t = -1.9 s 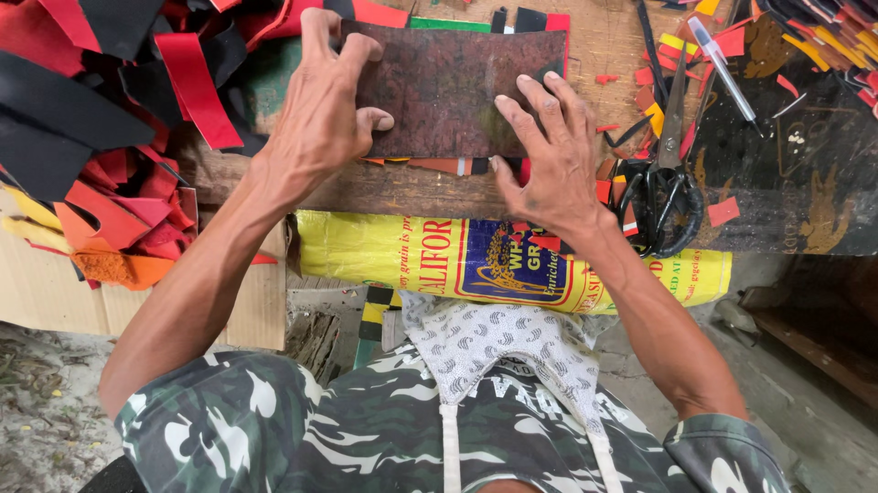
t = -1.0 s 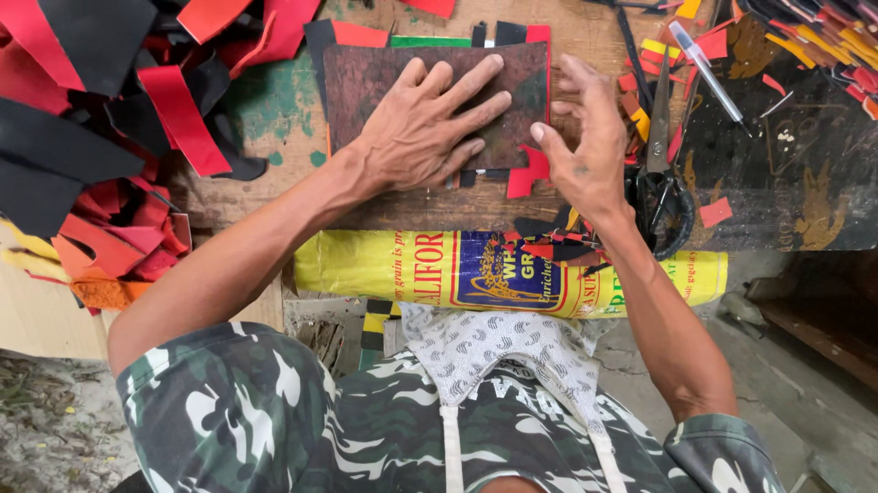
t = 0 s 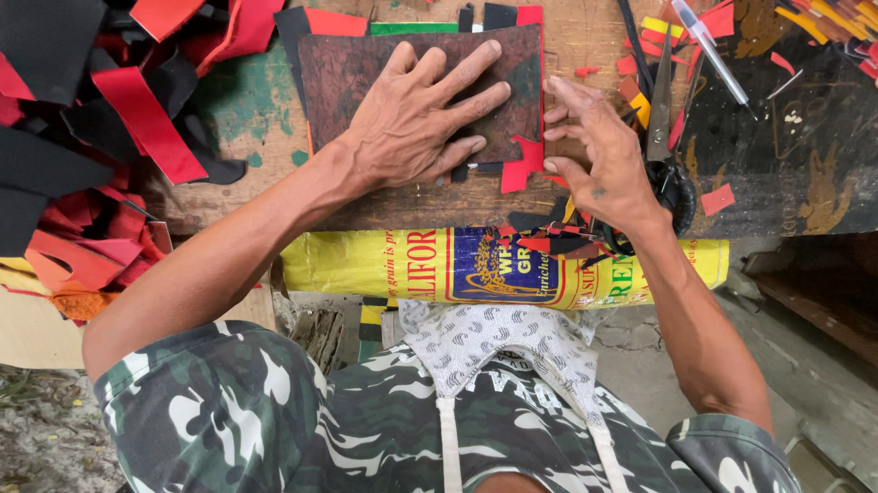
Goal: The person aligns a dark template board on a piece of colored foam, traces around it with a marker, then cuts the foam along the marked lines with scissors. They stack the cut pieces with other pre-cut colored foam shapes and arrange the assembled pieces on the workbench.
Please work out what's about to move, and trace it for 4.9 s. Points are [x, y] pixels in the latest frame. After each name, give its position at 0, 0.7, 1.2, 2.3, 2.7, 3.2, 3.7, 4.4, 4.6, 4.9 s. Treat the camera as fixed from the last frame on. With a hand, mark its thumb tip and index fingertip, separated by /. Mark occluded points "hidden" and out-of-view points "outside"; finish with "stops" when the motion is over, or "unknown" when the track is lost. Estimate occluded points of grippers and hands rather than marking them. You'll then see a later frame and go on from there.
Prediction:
dark brown template board: [423, 97] [420, 97] [418, 93] [413, 101] [417, 118] [410, 122] [408, 122] [406, 119] [404, 119] [394, 118]
left hand: [475, 144]/[502, 83] [475, 143]/[500, 80] [480, 150]/[501, 75] [479, 158]/[498, 85] [335, 134]/[338, 80] [309, 132]/[288, 46] [284, 133]/[285, 57] [292, 138]/[289, 46] [285, 143]/[280, 57] [275, 141]/[273, 54]
right hand: [547, 165]/[548, 79] [527, 176]/[532, 140] [523, 158]/[541, 93] [517, 159]/[514, 101] [523, 159]/[507, 117] [524, 156]/[510, 122] [522, 158]/[507, 122] [521, 158]/[504, 121] [467, 152]/[490, 130] [394, 151]/[394, 91]

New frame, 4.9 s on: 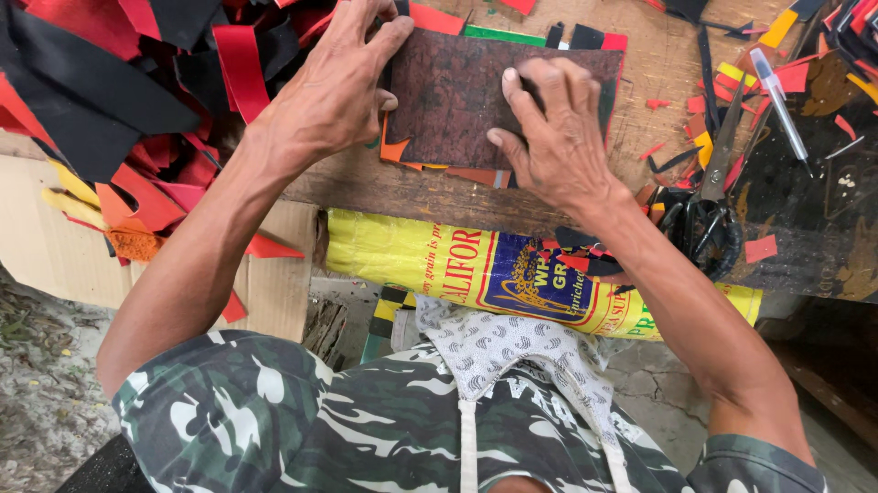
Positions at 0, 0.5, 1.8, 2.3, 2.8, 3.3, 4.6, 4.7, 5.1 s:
left hand: [383, 107]/[409, 24] [351, 95]/[353, 35] [386, 33]/[381, 41] [377, 52]/[367, 69] [406, 46]/[417, 40] [514, 139]/[532, 88] [548, 162]/[587, 106] stops
right hand: [491, 135]/[507, 77] [474, 140]/[465, 79] [462, 143]/[443, 87] [461, 145]/[441, 86] [454, 152]/[440, 85] [549, 89]/[553, 47] [608, 178]/[636, 91] [605, 177]/[639, 83] [595, 177]/[622, 77]

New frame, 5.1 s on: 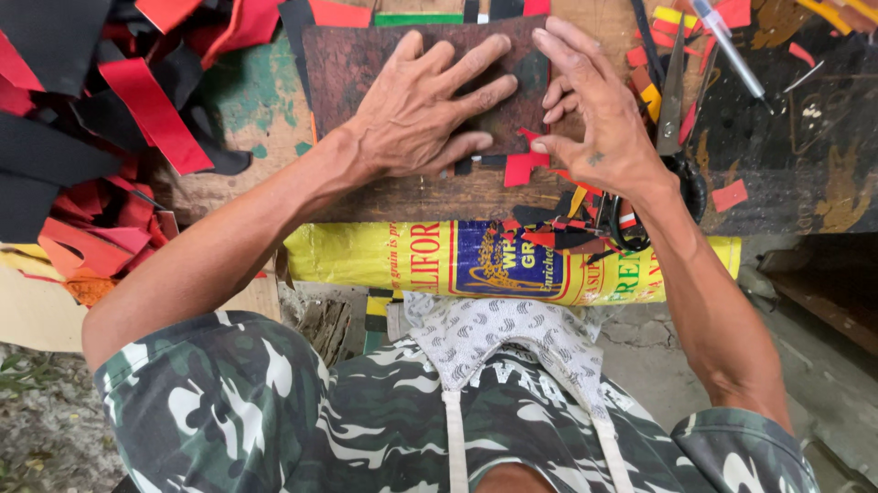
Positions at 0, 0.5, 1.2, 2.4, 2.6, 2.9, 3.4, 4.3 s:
dark brown template board: [427, 89] [429, 89] [426, 89] [421, 90] [416, 97] [407, 105] [414, 108] [426, 100]
left hand: [482, 141]/[509, 80] [485, 137]/[511, 77] [484, 150]/[513, 73] [482, 146]/[495, 63] [464, 131]/[487, 65] [447, 114]/[472, 56] [434, 87]/[454, 52] unknown
right hand: [538, 149]/[537, 40] [532, 160]/[554, 57] [516, 158]/[568, 30] [488, 118]/[524, 53] [470, 130]/[508, 56] [441, 128]/[492, 63] [405, 148]/[442, 72] [409, 164]/[419, 103]

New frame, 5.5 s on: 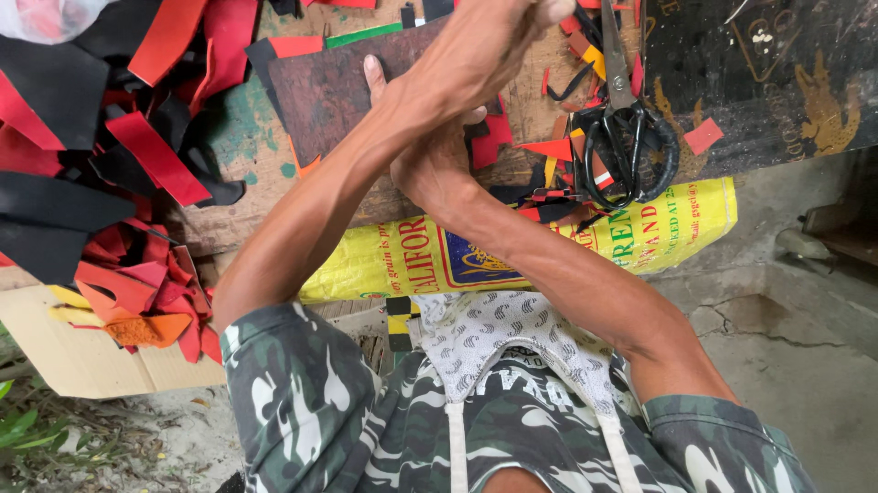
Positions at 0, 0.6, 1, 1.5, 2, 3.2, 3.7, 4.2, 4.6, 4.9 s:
clear marker pen: hidden [491, 45] [496, 59] [496, 64] [502, 84] [516, 89] [525, 92] [521, 94] [518, 89] [503, 70]
left hand: [555, 19]/[536, 20] [497, 85]/[487, 76] [500, 100]/[498, 88] [491, 101]/[485, 90] [489, 81]/[487, 55] [459, 81]/[467, 46] [466, 88]/[470, 56] [472, 95]/[489, 76] [484, 106]/[499, 90] [478, 93]/[488, 87]
right hand: [387, 125]/[375, 60] [385, 140]/[381, 72] [379, 142]/[378, 65] [381, 138]/[380, 63] [384, 138]/[381, 71] [386, 132]/[381, 63] stops

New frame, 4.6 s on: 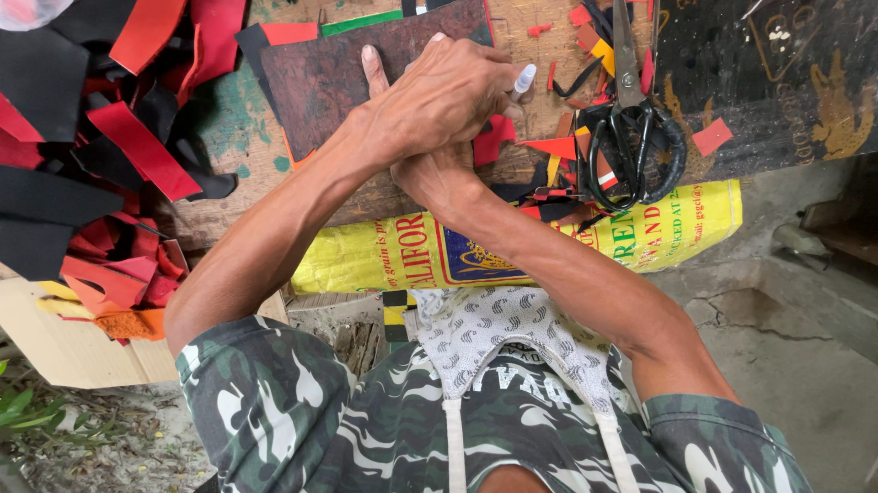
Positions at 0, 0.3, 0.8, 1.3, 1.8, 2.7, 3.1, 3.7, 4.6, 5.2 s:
clear marker pen: [520, 85] [504, 63] [494, 4] outside outside outside outside outside outside outside
left hand: [484, 107]/[500, 90] [479, 93]/[489, 87] outside outside [447, 24]/outside [417, 12]/outside [414, 4]/outside outside [402, 2]/outside outside
right hand: [391, 133]/[381, 67] [386, 131]/[377, 59] [375, 125]/[391, 72] [373, 120]/[400, 76] [376, 116]/[400, 65] [374, 119]/[396, 60] [373, 118]/[394, 56] [374, 121]/[385, 53] [374, 122]/[381, 57] [371, 123]/[368, 57]

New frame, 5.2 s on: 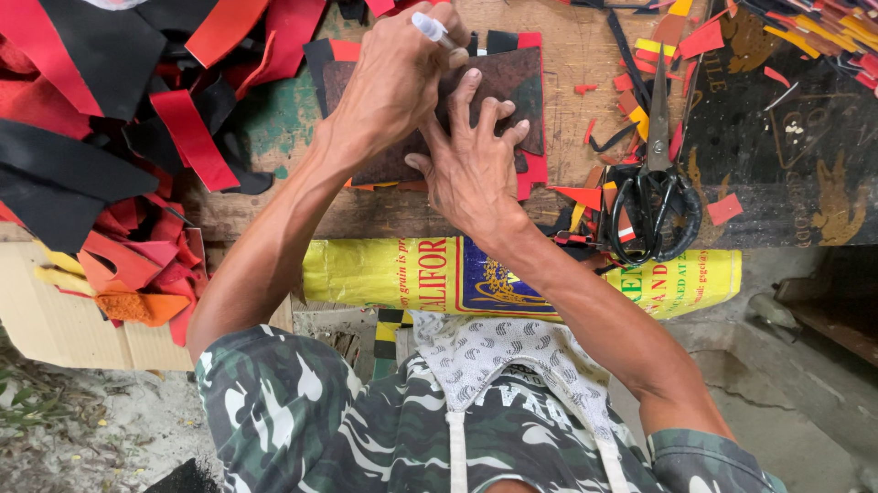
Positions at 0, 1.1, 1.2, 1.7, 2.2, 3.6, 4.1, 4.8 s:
dark brown template board: [435, 116] [429, 120] [429, 121] [422, 125] [409, 119] [414, 112] [417, 113] [424, 113]
clear marker pen: [438, 34] [378, 31] [353, 36] [293, 39] [227, 54] [302, 55] [324, 58] [334, 55]
left hand: [449, 50]/[457, 34] [402, 59]/[400, 45] [381, 61]/[379, 49] [329, 51]/[325, 43] [273, 49]/[275, 52] [311, 67]/[296, 49] [315, 68]/[309, 49] [353, 61]/[345, 50]
right hand: [414, 157]/[424, 97] [409, 163]/[392, 91] [407, 164]/[389, 91] [400, 163]/[385, 91] [352, 155]/[325, 80] [344, 152]/[315, 78] [347, 150]/[327, 84] [362, 155]/[357, 98]

